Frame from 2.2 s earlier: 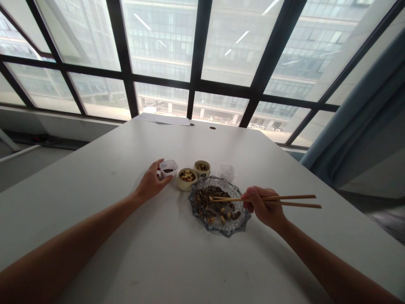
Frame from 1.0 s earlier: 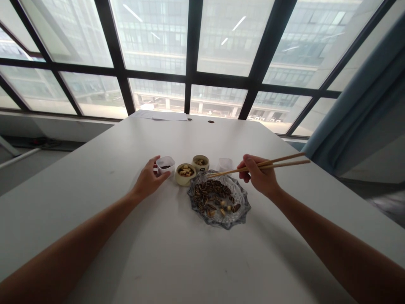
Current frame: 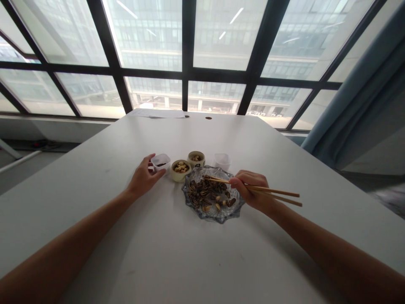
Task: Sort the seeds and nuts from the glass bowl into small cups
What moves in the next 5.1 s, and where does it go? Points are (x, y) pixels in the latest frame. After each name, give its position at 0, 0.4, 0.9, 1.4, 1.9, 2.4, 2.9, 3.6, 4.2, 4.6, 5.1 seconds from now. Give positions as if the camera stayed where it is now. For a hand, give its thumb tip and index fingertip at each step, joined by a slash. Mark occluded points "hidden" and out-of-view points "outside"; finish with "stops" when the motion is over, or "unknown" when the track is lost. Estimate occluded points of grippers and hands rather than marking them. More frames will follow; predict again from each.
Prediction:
pair of wooden chopsticks: (252, 187) (256, 174) (253, 168) (188, 149) (248, 162) (241, 180) (246, 174) (215, 150) (241, 160) (239, 176) (253, 172)
right hand: (228, 182)/(233, 191) (246, 162)/(238, 173) (251, 154)/(243, 166) (168, 144)/(177, 156) (234, 148)/(229, 166) (222, 173)/(221, 184) (237, 161)/(231, 173) (198, 139)/(195, 154) (227, 146)/(224, 166) (220, 172)/(224, 186) (234, 174)/(240, 184)

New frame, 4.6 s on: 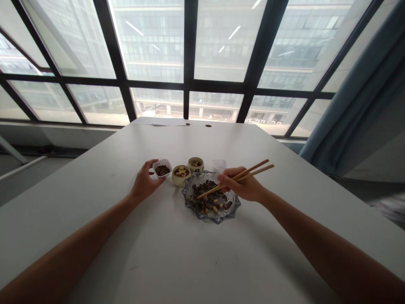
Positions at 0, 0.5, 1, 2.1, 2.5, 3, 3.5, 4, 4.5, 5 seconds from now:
pair of wooden chopsticks: (234, 180) (246, 176) (250, 174) (257, 160) (231, 153) (237, 172) (230, 178) (236, 175) (223, 179) (237, 167)
small pale nut: hidden (216, 209) (216, 209) (201, 157) hidden hidden hidden hidden hidden hidden
right hand: (216, 176)/(221, 189) (229, 178)/(235, 187) (231, 175)/(238, 185) (244, 145)/(235, 159) (218, 144)/(218, 156) (219, 169)/(232, 185) (213, 173)/(222, 190) (217, 171)/(230, 188) (204, 173)/(211, 187) (216, 167)/(225, 182)

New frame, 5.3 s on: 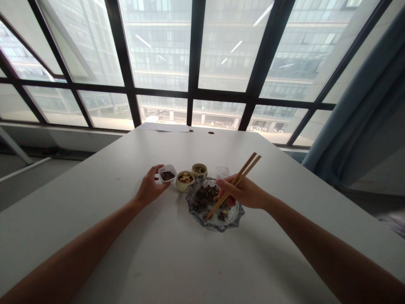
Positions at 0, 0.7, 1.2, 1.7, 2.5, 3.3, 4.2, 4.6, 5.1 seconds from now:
pair of wooden chopsticks: (232, 187) (249, 171) (248, 174) (242, 174) (205, 151) (250, 192) (258, 200) (269, 186) (265, 188)
right hand: (214, 181)/(221, 197) (231, 164)/(234, 181) (230, 165)/(232, 181) (236, 161)/(239, 174) (191, 142)/(192, 158) (232, 181)/(233, 194) (239, 186)/(237, 199) (244, 182)/(250, 197) (241, 183)/(246, 196)

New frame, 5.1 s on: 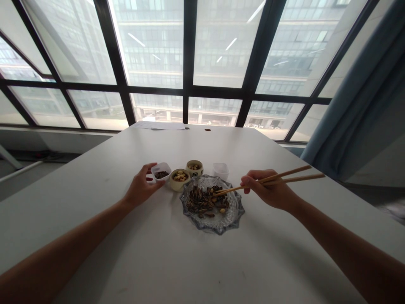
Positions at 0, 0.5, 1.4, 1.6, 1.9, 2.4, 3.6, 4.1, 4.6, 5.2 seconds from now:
pair of wooden chopsticks: (267, 183) (264, 186) (270, 181) (268, 185) (266, 184) (267, 182) (265, 184) (258, 189) stops
small pale nut: hidden hidden hidden hidden hidden hidden (220, 201) (210, 204) stops
right hand: (240, 179)/(246, 193) (237, 184)/(245, 195) (246, 174)/(250, 191) (241, 184)/(252, 198) (240, 182)/(247, 196) (242, 179)/(248, 195) (241, 180)/(247, 196) (235, 184)/(240, 199) stops

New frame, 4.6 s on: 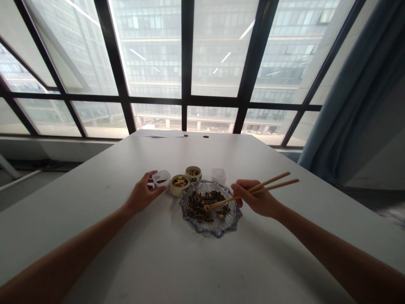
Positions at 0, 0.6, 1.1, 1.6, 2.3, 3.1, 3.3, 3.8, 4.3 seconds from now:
pair of wooden chopsticks: (251, 193) (250, 192) (250, 192) (251, 192) (251, 190) (257, 186) (261, 182) (224, 161) (236, 176)
small pale nut: (206, 208) (206, 208) (206, 207) (209, 215) (206, 213) (209, 199) (210, 190) hidden hidden
right hand: (232, 186)/(235, 201) (232, 185)/(236, 200) (231, 185)/(236, 200) (232, 185)/(238, 202) (237, 179)/(237, 195) (237, 175)/(239, 192) (242, 172)/(241, 188) (211, 151)/(213, 164) (216, 170)/(220, 186)

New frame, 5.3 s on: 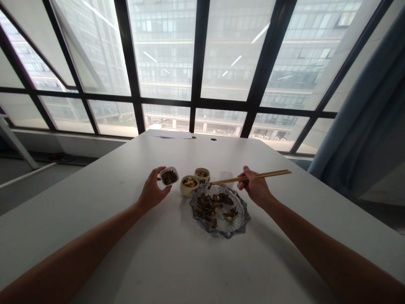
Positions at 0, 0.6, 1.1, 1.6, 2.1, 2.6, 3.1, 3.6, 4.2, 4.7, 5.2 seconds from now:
pair of wooden chopsticks: (250, 177) (213, 171) (248, 183) (253, 179) (248, 182) (244, 187) (245, 195) (244, 188) (247, 183) (217, 171) (243, 195)
right hand: (244, 163)/(240, 177) (195, 159)/(196, 174) (234, 170)/(231, 187) (232, 173)/(233, 188) (228, 177)/(230, 190) (222, 184)/(229, 196) (218, 198)/(232, 203) (220, 190)/(234, 196) (231, 171)/(238, 185) (208, 158)/(203, 175) (223, 188)/(228, 200)

